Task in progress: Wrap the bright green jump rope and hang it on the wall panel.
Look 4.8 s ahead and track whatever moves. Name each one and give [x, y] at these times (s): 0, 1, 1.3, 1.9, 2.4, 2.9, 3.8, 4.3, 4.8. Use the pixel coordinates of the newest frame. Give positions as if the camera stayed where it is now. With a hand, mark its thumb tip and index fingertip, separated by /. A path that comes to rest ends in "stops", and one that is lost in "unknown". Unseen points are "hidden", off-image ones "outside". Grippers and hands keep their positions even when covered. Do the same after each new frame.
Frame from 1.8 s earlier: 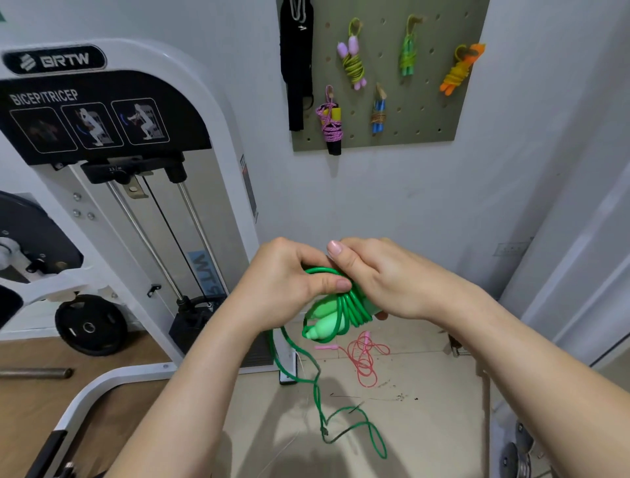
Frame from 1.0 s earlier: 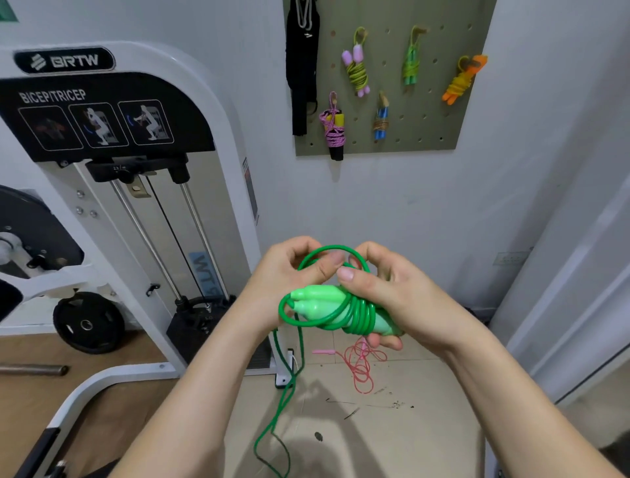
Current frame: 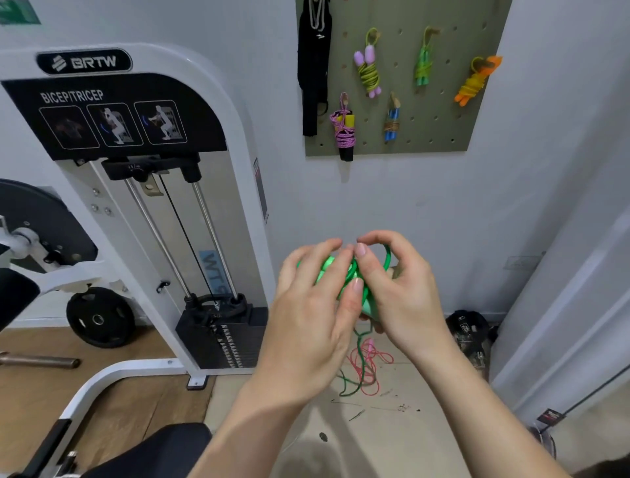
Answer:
bright green jump rope: [356, 281] [388, 268] [365, 267] [371, 266] [369, 300] [368, 244] [357, 306] [386, 262] [377, 267]
left hand: [355, 277]/[353, 244] [378, 271]/[389, 258] [340, 254]/[357, 258] [336, 299]/[339, 294] [379, 286]/[386, 264] [372, 246]/[355, 236] [330, 283]/[331, 289] [368, 251]/[368, 250] [366, 269]/[361, 276]
right hand: [354, 245]/[356, 247] [409, 221]/[343, 222] [389, 225]/[339, 227] [355, 239]/[393, 242] [359, 256]/[388, 256] [374, 232]/[343, 246] [339, 324]/[361, 309] [369, 268]/[379, 271] [390, 258]/[366, 274]

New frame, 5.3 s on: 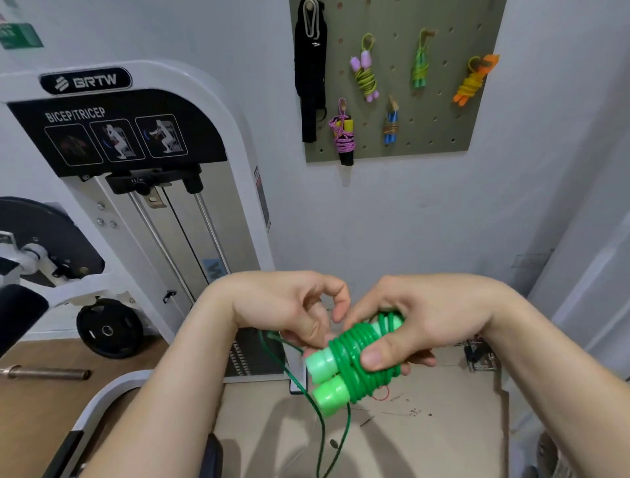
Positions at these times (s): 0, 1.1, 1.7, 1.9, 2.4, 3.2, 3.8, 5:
bright green jump rope: [354, 361] [379, 270] [378, 275] [366, 280] [363, 285] [346, 273] [364, 270] [507, 384]
left hand: [331, 343]/[336, 321] [367, 277]/[375, 271] [361, 278]/[363, 263] [349, 273]/[360, 258] [344, 308]/[353, 255] [345, 277]/[342, 329] [339, 290]/[331, 292] [455, 359]/[472, 352]
right hand: [351, 358]/[350, 354] [373, 279]/[372, 284] [373, 271]/[367, 283] [361, 270]/[354, 285] [370, 263]/[352, 284] [337, 283]/[336, 283] [342, 268]/[357, 273] [545, 366]/[491, 395]

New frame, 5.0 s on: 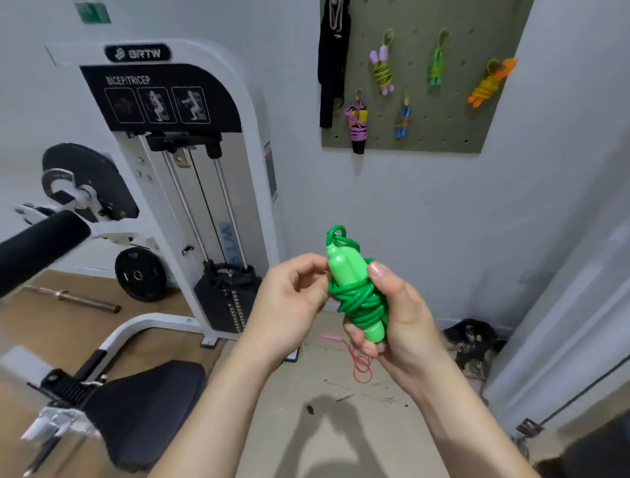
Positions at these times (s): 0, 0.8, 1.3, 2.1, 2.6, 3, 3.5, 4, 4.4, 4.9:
bright green jump rope: [356, 291] [279, 413] [143, 451] outside outside outside outside outside outside outside
left hand: [334, 276]/[347, 272] [275, 421]/[280, 408] outside outside outside outside outside outside outside unknown
right hand: [365, 268]/[339, 292] [270, 406]/[258, 384] [119, 474]/[155, 403] outside outside outside outside [67, 379]/outside [35, 415]/outside outside

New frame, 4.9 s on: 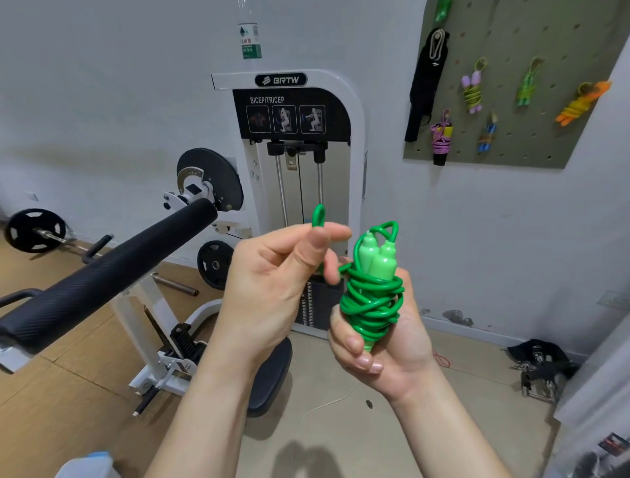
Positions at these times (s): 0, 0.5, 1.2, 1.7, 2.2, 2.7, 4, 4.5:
bright green jump rope: [373, 291] [361, 296] [338, 295] [335, 273] [348, 307] [357, 299] [522, 253] [531, 184]
left hand: [331, 226]/[350, 240] [336, 274]/[331, 264] [308, 264]/[304, 257] [325, 268]/[311, 274] [309, 270]/[284, 290] [290, 241]/[291, 260] [494, 180]/[502, 175] [532, 141]/[536, 139]
right hand: [375, 262]/[332, 272] [369, 259]/[329, 291] [339, 261]/[320, 272] [342, 258]/[344, 255] [357, 279]/[359, 306] [358, 306]/[364, 289] [517, 184]/[503, 197] [524, 151]/[526, 156]

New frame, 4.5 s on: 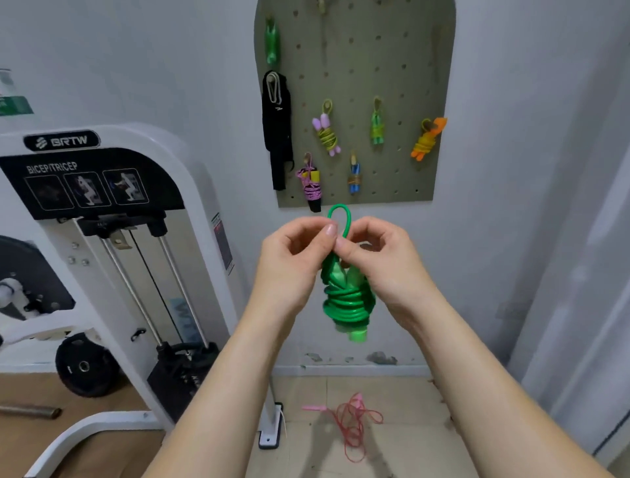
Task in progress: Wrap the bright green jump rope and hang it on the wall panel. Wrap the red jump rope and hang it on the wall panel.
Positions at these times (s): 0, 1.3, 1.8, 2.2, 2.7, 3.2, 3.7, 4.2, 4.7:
bright green jump rope: [348, 291] [298, 153] [337, 112] [333, 60] [324, 46] [320, 53] [323, 49] [331, 66] hidden
left hand: [334, 228]/[339, 224] [289, 120]/[295, 115] [321, 81]/[327, 69] [320, 21]/[313, 5] [320, 12]/[326, 3] [325, 29]/[326, 8] [318, 29]/[321, 16] [354, 123]/[361, 119] [359, 304]/[367, 303]
right hand: [331, 240]/[336, 246] [288, 129]/[288, 131] [324, 80]/[321, 91] [325, 23]/[323, 28] [326, 8]/[321, 23] [321, 18]/[325, 24] [335, 29]/[333, 31] [355, 128]/[352, 132] [388, 306]/[383, 301]

